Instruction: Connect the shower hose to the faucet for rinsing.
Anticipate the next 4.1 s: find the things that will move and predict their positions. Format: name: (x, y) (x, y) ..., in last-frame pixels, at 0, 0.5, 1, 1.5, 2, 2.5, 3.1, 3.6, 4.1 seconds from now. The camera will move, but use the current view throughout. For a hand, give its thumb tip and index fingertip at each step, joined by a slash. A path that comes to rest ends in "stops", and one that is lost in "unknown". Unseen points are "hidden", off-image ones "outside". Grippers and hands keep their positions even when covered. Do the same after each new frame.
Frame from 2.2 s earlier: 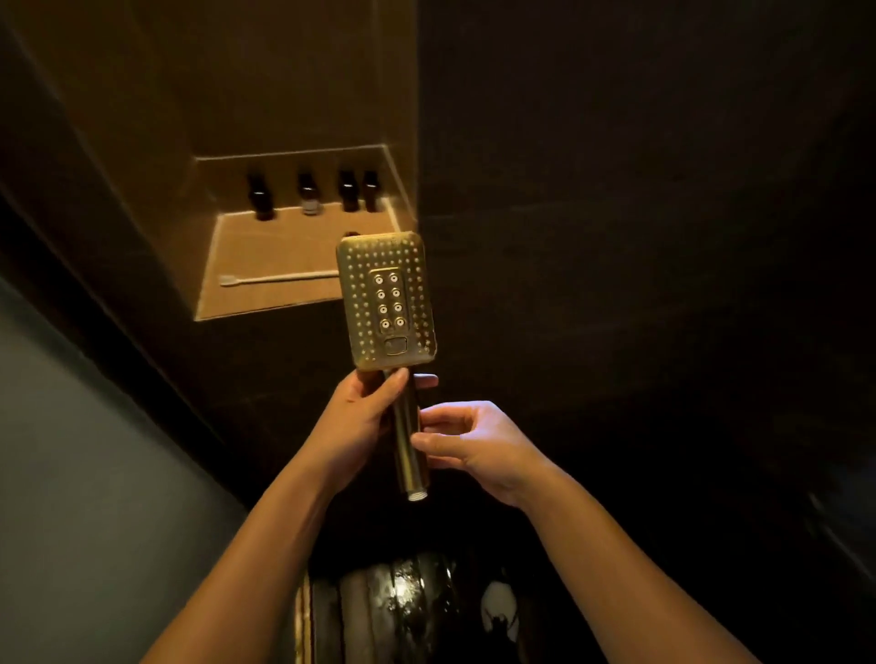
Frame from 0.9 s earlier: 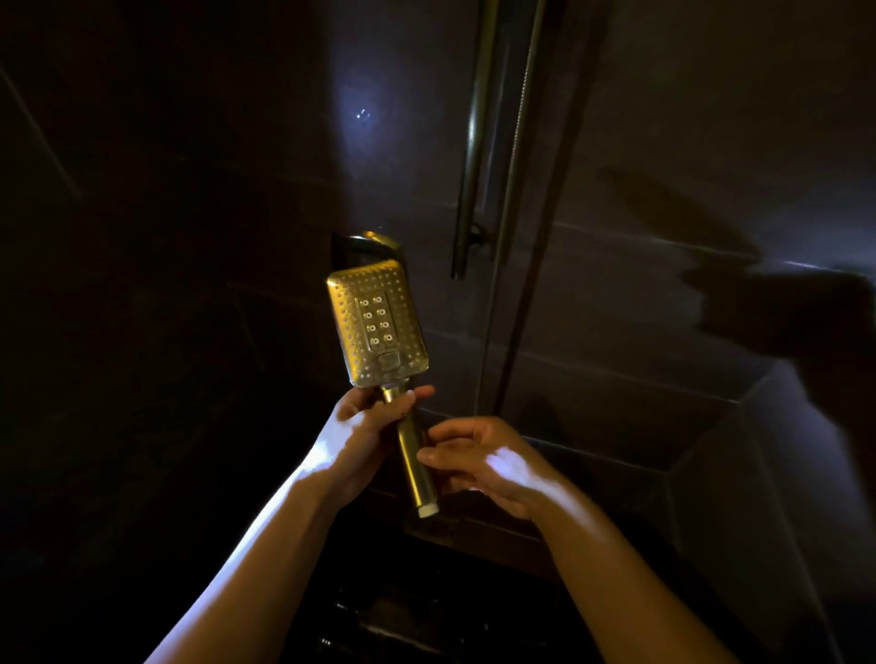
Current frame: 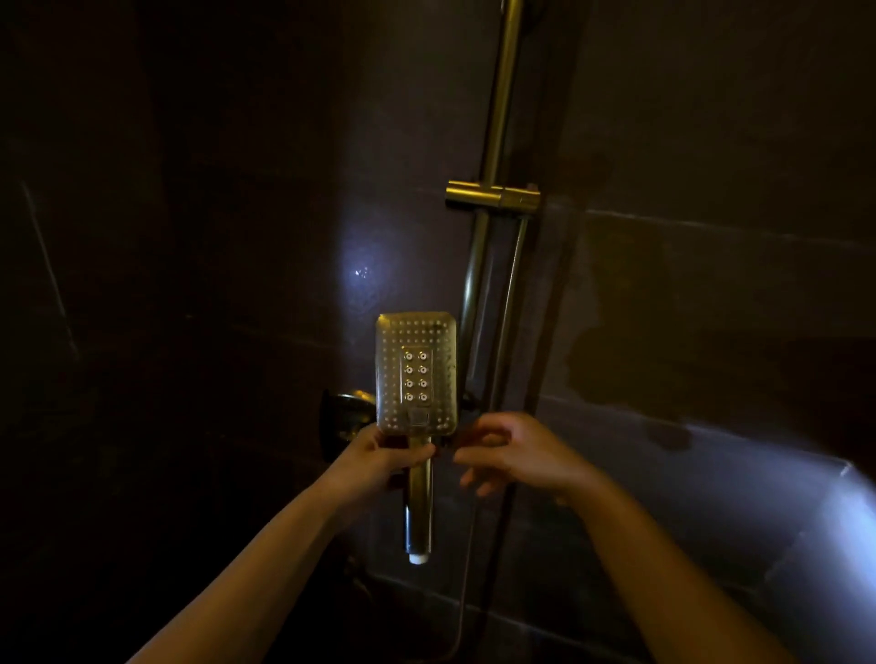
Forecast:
rectangular metal handheld shower head: (418, 416) (426, 376) (412, 382) (395, 399) (290, 535) (217, 635) (289, 577) (242, 585) (241, 598)
flexible metal shower hose: (475, 527) (497, 429) (497, 420) (532, 483) (467, 629) (414, 633) (435, 568) (413, 562) (387, 585)
left hand: (431, 450)/(437, 436) (439, 399)/(443, 392) (427, 405)/(433, 397) (410, 427)/(412, 420) (317, 548)/(319, 537) (261, 629)/(256, 623) (327, 563)/(323, 560) (286, 567)/(280, 563) (282, 583)/(274, 581)
right hand: (458, 457)/(455, 442) (510, 251)/(515, 237) (523, 229)/(522, 223) (528, 320)/(523, 335) (426, 487)/(430, 523) (358, 517)/(355, 525) (352, 489)/(363, 470) (354, 503)/(350, 489) (347, 489)/(350, 483)

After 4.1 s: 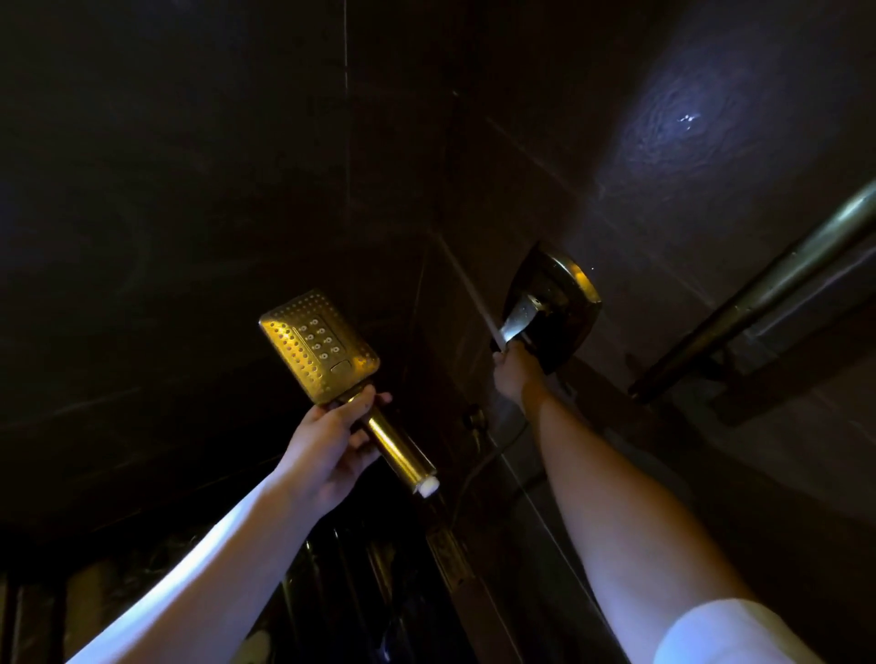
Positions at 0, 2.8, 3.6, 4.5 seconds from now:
rectangular metal handheld shower head: (341, 379) (420, 477) (420, 371) (413, 325)
flexible metal shower hose: (479, 465) (443, 654) (477, 488) (481, 451)
metal faucet lever: (516, 320) (506, 337) (512, 314) (517, 311)
left hand: (374, 394)/(374, 387) (427, 474)/(431, 488) (424, 382)/(432, 388) (416, 334)/(425, 342)
right hand: (497, 358)/(505, 354) (463, 502)/(470, 483) (513, 353)/(523, 345) (489, 335)/(489, 334)

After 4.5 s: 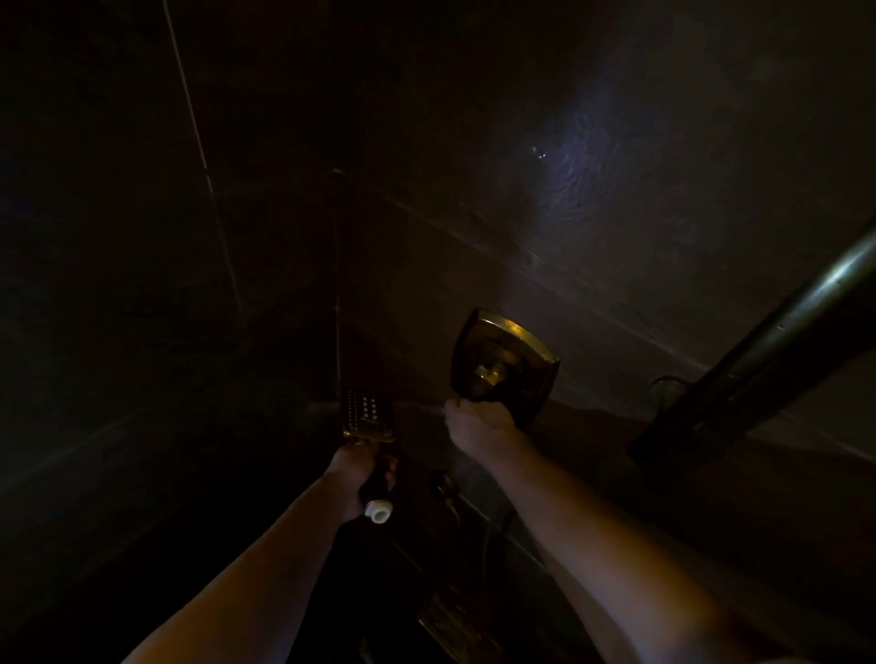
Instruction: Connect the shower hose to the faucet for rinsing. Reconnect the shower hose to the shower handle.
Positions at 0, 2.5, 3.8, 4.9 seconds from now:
rectangular metal handheld shower head: (371, 435) outside outside hidden
flexible metal shower hose: (489, 548) outside outside hidden
metal faucet lever: (480, 389) hidden hidden outside
left hand: (378, 444)/(391, 451) outside outside unknown
right hand: (453, 415)/(450, 411) outside outside unknown

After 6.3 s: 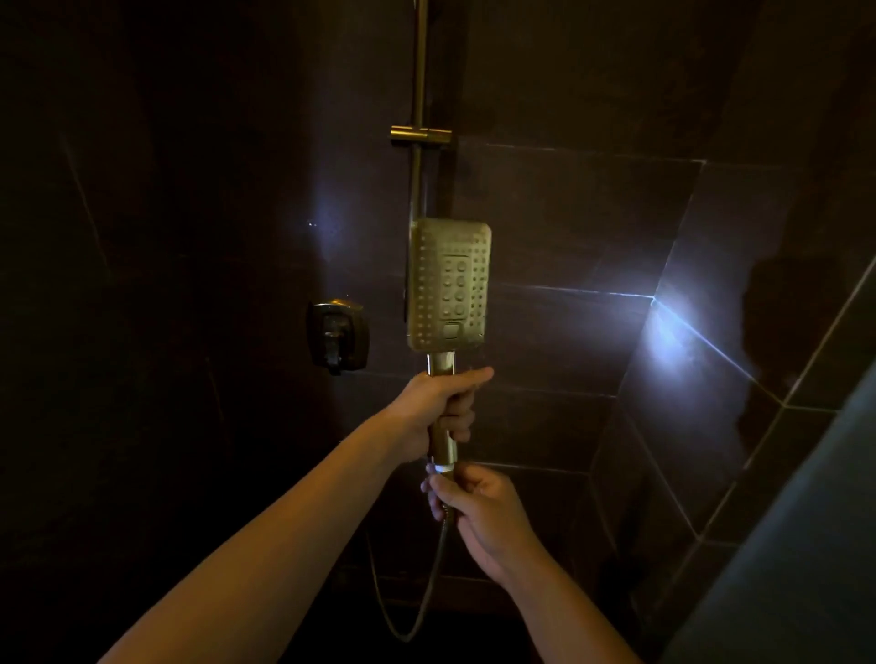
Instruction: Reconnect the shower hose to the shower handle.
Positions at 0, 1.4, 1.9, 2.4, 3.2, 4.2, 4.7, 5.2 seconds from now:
rectangular metal handheld shower head: (445, 331) (431, 327) (431, 323) (401, 329) (422, 331) (397, 321) (414, 318) (412, 323)
flexible metal shower hose: (430, 586) (416, 590) (423, 595) (419, 597) (412, 603) (411, 591) (404, 588) (408, 597)
left hand: (496, 377)/(470, 393) (464, 369)/(450, 386) (484, 367)/(459, 393) (457, 363)/(445, 378) (447, 367)/(439, 381) (446, 351)/(432, 371) (475, 358)/(455, 378) (458, 338)/(454, 384)
right hand: (429, 481)/(422, 473) (417, 471)/(406, 468) (424, 472)/(415, 466) (417, 467)/(410, 462) (412, 480)/(407, 476) (407, 470)/(417, 458) (411, 478)/(412, 466) (413, 474)/(415, 465)

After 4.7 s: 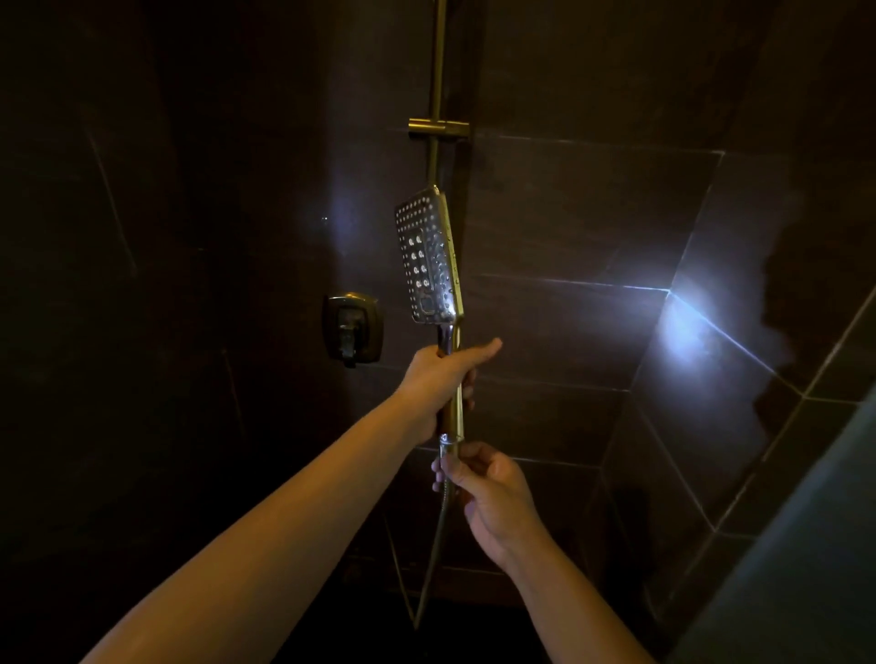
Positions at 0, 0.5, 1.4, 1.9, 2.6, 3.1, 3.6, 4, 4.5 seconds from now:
rectangular metal handheld shower head: (438, 307) (437, 311) (438, 298) (414, 306) (424, 319) (437, 311) (420, 298) (405, 296) (451, 300)
flexible metal shower hose: (431, 568) (435, 576) (430, 573) (430, 570) (420, 578) (419, 591) (427, 582) (417, 589) (433, 555)
left hand: (498, 347)/(478, 366) (482, 327)/(479, 371) (486, 343)/(459, 369) (478, 339)/(450, 360) (477, 352)/(436, 374) (461, 341)/(452, 356) (460, 343)/(424, 369) (453, 333)/(438, 362) (465, 398)/(466, 371)
right hand: (436, 463)/(436, 452) (438, 458)/(439, 450) (438, 448)/(435, 447) (440, 446)/(438, 446) (431, 453)/(435, 455) (428, 451)/(434, 451) (420, 456)/(426, 449) (417, 451)/(422, 446) (447, 439)/(450, 429)

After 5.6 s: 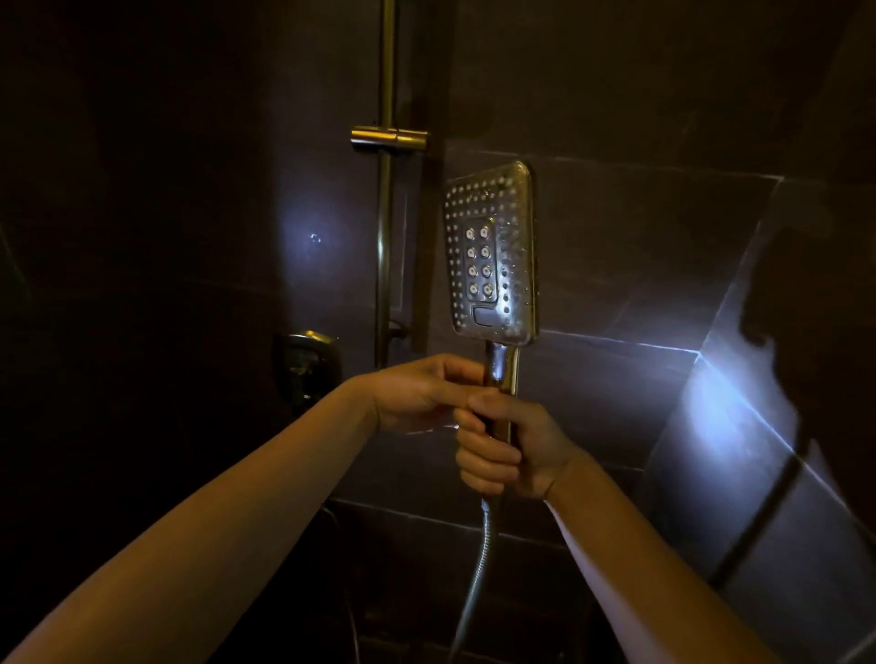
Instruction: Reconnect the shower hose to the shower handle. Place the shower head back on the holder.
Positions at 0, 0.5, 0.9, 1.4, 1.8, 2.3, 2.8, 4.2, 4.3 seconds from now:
rectangular metal handheld shower head: (497, 320) (493, 371) (453, 430) (385, 446) (360, 447) (380, 455) (419, 487) (400, 450) (401, 452)
flexible metal shower hose: (475, 589) (482, 564) (456, 599) (341, 580) (303, 550) (329, 590) outside (338, 587) (333, 589)
left hand: (498, 401)/(512, 398) (445, 416)/(453, 414) (386, 462)/(390, 458) (312, 422)/(315, 428) (300, 398)/(304, 402) (309, 434)/(314, 433) (307, 544)/(309, 547) unknown
right hand: (455, 405)/(469, 434) (460, 434)/(482, 454) (431, 472)/(451, 488) (383, 454)/(362, 482) (356, 454)/(334, 478) (377, 463)/(357, 492) (418, 496)/(406, 541) (400, 461)/(380, 494) (399, 461)/(379, 492)

